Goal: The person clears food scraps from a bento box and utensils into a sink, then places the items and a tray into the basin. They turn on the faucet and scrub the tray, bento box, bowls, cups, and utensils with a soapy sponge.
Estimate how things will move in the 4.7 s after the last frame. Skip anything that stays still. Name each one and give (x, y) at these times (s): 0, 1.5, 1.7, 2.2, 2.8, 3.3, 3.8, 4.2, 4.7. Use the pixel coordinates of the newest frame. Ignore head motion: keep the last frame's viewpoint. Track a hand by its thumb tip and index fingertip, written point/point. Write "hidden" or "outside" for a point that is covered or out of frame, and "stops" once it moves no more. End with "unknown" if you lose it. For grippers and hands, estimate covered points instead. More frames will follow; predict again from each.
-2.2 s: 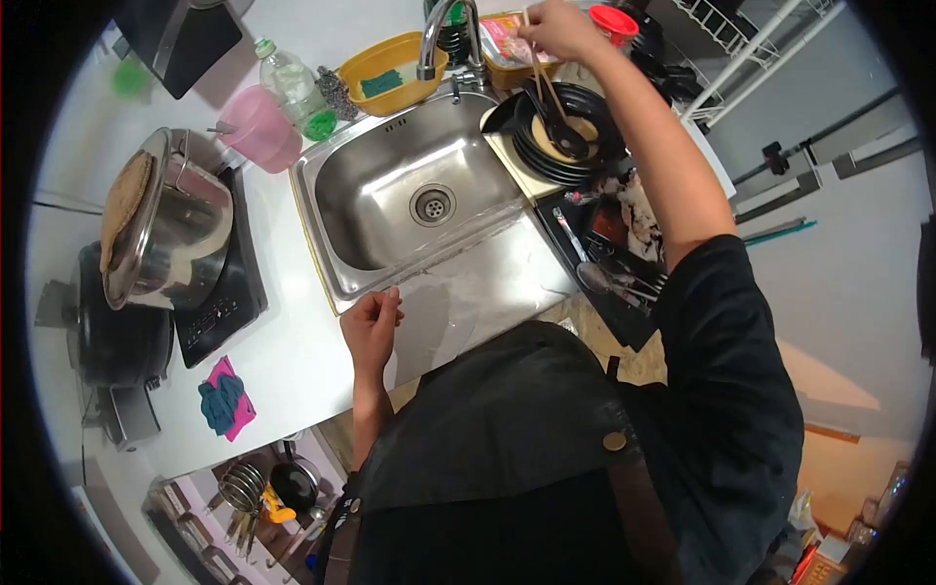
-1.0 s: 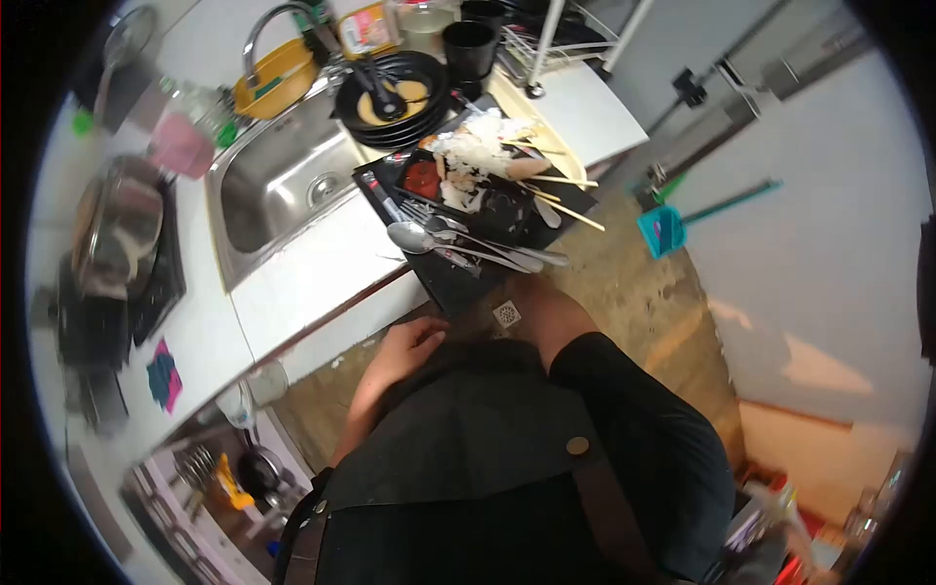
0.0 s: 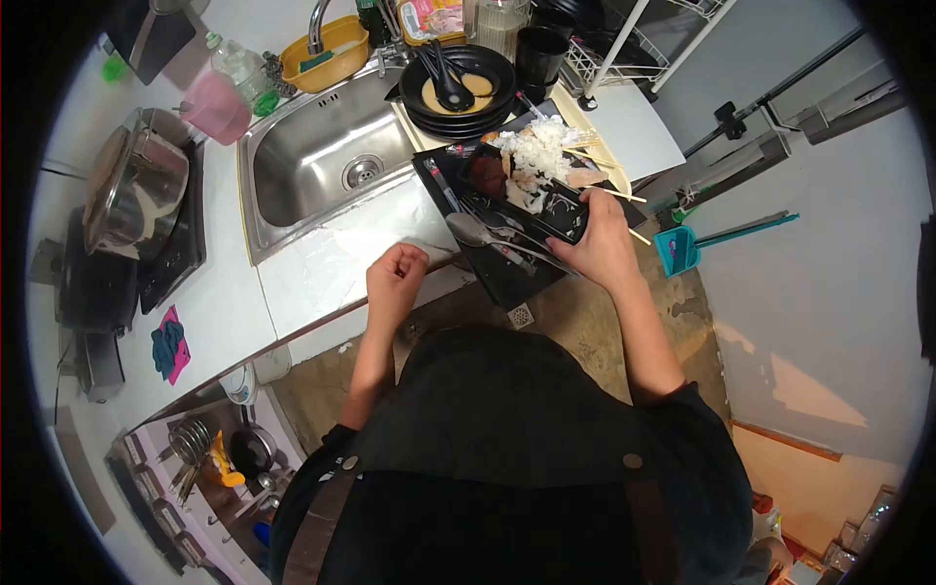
black divided dish with red sauce: (526, 195) (515, 186) (529, 162) (547, 156) (547, 156) (536, 152) (579, 151) (595, 149) (325, 149)
black divided dish with white residue: hidden (499, 200) (512, 192) (528, 193) (492, 184) (486, 158) (505, 157) (486, 161) (295, 173)
left hand: (421, 256)/(421, 260) (453, 202)/(450, 195) (453, 177)/(449, 158) (480, 155)/(475, 148) (516, 174)/(516, 180) (500, 163)/(495, 176) (520, 170)/(495, 166) (457, 152)/(509, 149) (278, 166)/(299, 164)
right hand: (559, 236)/(589, 190) (560, 210)/(570, 202) (566, 188)/(560, 198) (576, 184)/(557, 200) (551, 212)/(576, 188) (569, 184)/(583, 146) (583, 186)/(618, 176) (631, 147)/(582, 147) (329, 126)/(313, 141)

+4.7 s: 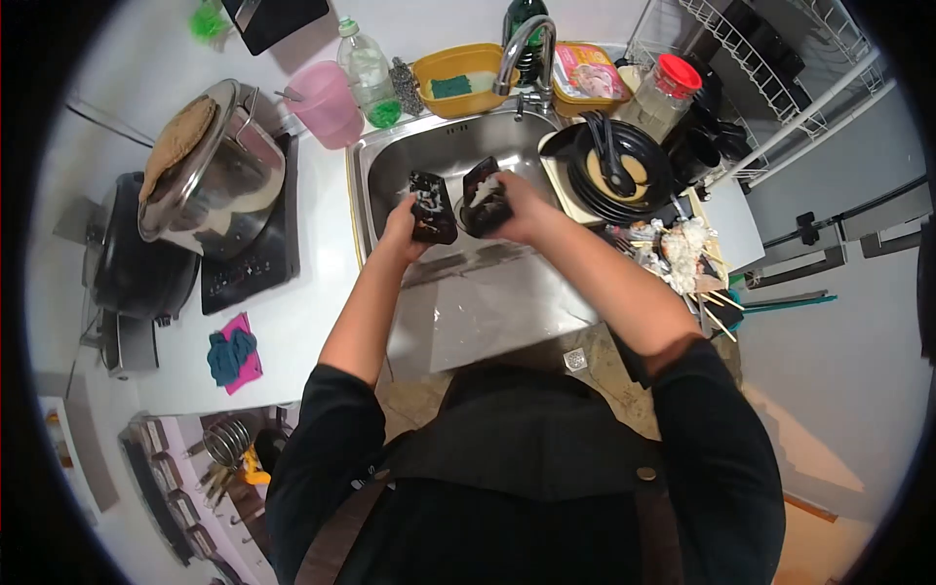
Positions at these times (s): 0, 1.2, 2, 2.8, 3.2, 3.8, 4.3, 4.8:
black divided dish with red sauce: (484, 197) (424, 220) stops
black divided dish with white residue: (431, 208) (413, 237) hidden hidden hidden hidden hidden hidden
bunch of metal spoons and forks: (663, 312) (663, 312) (641, 309) (653, 277) (660, 261) (660, 259) (671, 207) (633, 148)
left hand: (413, 195)/(436, 198) (403, 212)/(410, 213) (596, 290)/(594, 286) (615, 295)/(609, 291) (662, 294)/(663, 289) (650, 263)/(656, 269) (613, 240)/(618, 234) (618, 151)/(601, 122)
right hand: (494, 174)/(470, 185) (433, 230)/(439, 215) (682, 326)/(682, 313) (678, 302)/(676, 300) (671, 291)/(671, 277) (678, 297)/(678, 287) (704, 249)/(701, 227) (647, 129)/(649, 126)

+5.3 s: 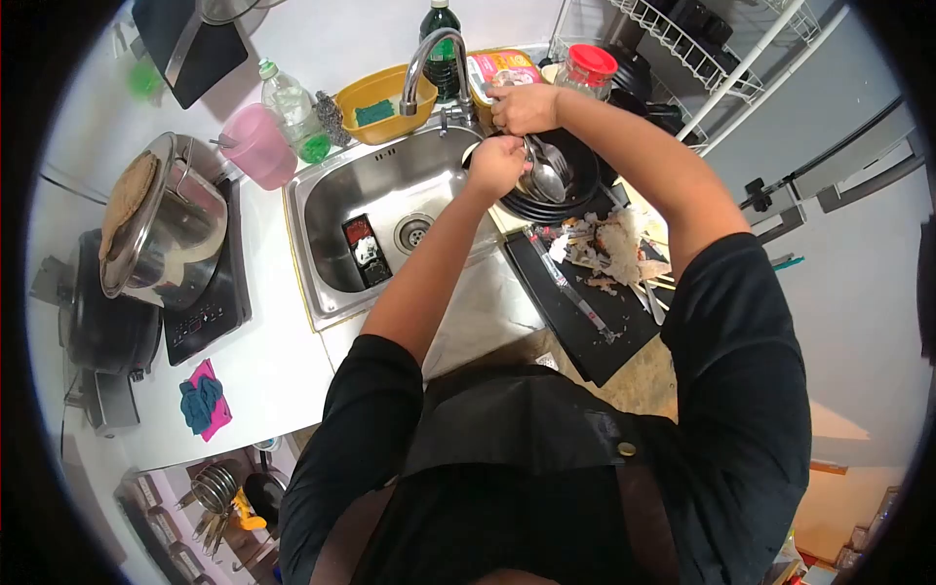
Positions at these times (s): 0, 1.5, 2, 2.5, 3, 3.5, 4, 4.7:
left hand: (525, 152)/(526, 146) (516, 130)/(530, 150) (521, 130)/(534, 148) (509, 128)/(528, 144) (475, 138)/(491, 157) (480, 153)/(472, 122) (542, 261)/(540, 251) (641, 295)/(648, 303)
right hand: (520, 127)/(517, 126) (585, 142)/(600, 168) (592, 145)/(582, 158) (582, 140)/(565, 153) (602, 151)/(593, 168) (695, 275)/(698, 273) (650, 315)/(661, 303) (665, 310)/(669, 304)

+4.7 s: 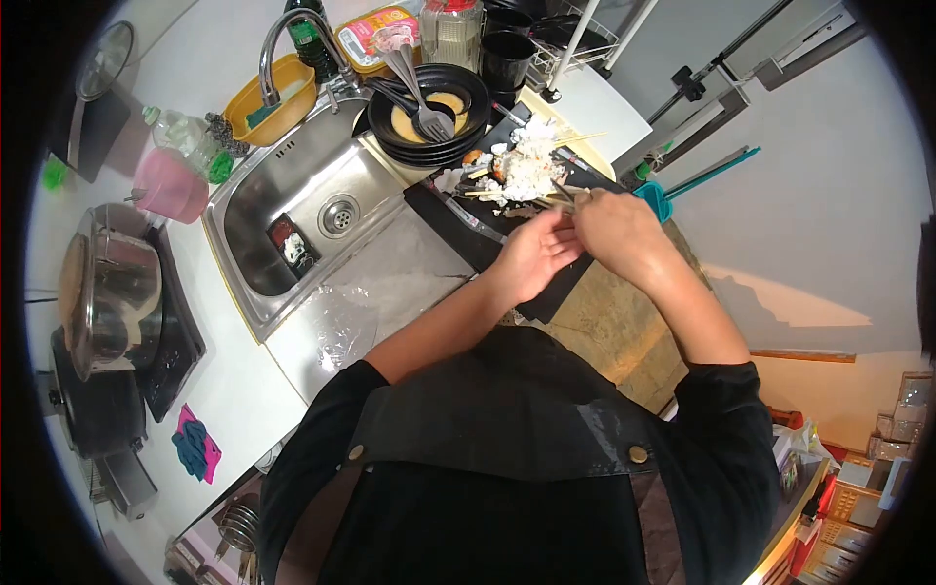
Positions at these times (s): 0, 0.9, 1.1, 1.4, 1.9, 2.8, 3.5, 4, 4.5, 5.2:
metal fork: (563, 200) (552, 263) (501, 261) (488, 221) (483, 206) (459, 228) (380, 106) (396, 105) stops
metal spoon: hidden (571, 172) (579, 171) (585, 164) (548, 200) (473, 240) (391, 112) (409, 108) stops
single wooden chopstick: hidden (594, 171) (613, 157) (652, 136) (614, 200) (543, 178) (562, 189) (562, 189) (562, 189) hidden
black ladle: hidden hidden hidden hidden hidden hidden hidden hidden (546, 162) (572, 144)
left hand: (560, 211)/(573, 218) (552, 239)/(552, 263) (507, 246)/(501, 272) (489, 239)/(484, 266) (492, 231)/(504, 251) (470, 261)/(483, 271) (382, 97)/(346, 132) (345, 56)/(355, 81) (356, 130)/(358, 109) (558, 239)/(557, 236)
right hand: (592, 221)/(597, 213) (626, 166)/(633, 168) (643, 150)/(649, 155) (670, 155)/(658, 171) (622, 214)/(605, 222) (585, 196)/(581, 183) (591, 201)/(590, 183) (593, 193)/(587, 182) (575, 172)/(569, 157) (610, 184)/(607, 174)

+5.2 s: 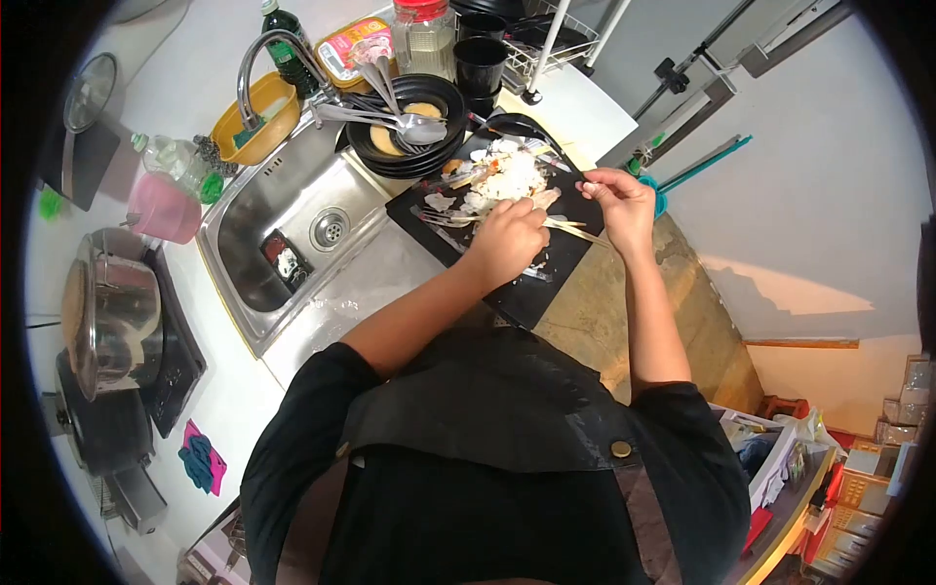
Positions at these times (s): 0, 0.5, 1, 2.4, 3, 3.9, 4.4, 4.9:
black ladle: (548, 148) (560, 166) (551, 163) (517, 186) (502, 192) (390, 109) (395, 122) (395, 122)
metal fork: (459, 219) (474, 213) (460, 173) (458, 183) (440, 199) (349, 106) (361, 106) (365, 112)
left hand: (539, 244)/(538, 241) (546, 223)/(547, 219) (470, 177)/(464, 177) (419, 177)/(427, 177) (443, 225)/(444, 221) (294, 47)/(321, 67) (358, 99)/(339, 102) (380, 194)/(385, 203)
right hand: (589, 186)/(585, 176) (594, 205)/(594, 195) (594, 204)/(591, 195) (570, 229)/(568, 225) (542, 244)/(540, 238) (359, 75)/(352, 79) (385, 82)/(376, 73) (632, 173)/(623, 190)

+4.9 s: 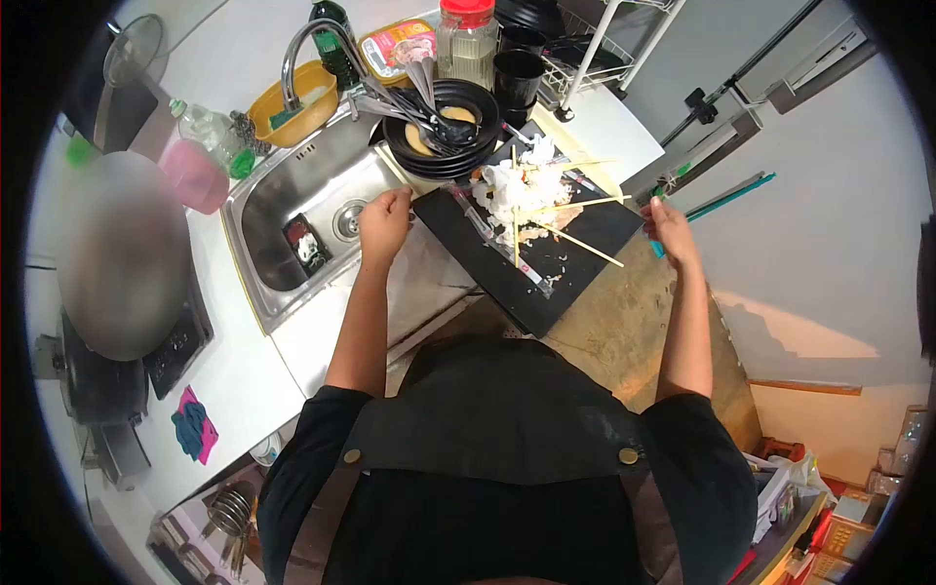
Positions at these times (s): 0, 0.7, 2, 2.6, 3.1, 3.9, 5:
black square plate: (528, 230) (537, 230) (671, 317) (556, 286) hidden hidden hidden
black square plate with sauce smear: hidden hidden (517, 222) (517, 222) (517, 222) (517, 222) (452, 240)
left hand: (408, 190)/(411, 199) (435, 207)/(434, 203) (539, 314)/(551, 310) (522, 336)/(532, 331) (478, 284)/(492, 277) (497, 287)/(506, 282) (503, 285)/(505, 267)
right hand: (653, 197)/(643, 213) (626, 219)/(629, 224) (724, 318)/(723, 303) (596, 285)/(595, 277) (542, 219)/(539, 208) (553, 245)/(551, 248) (558, 196)/(557, 178)

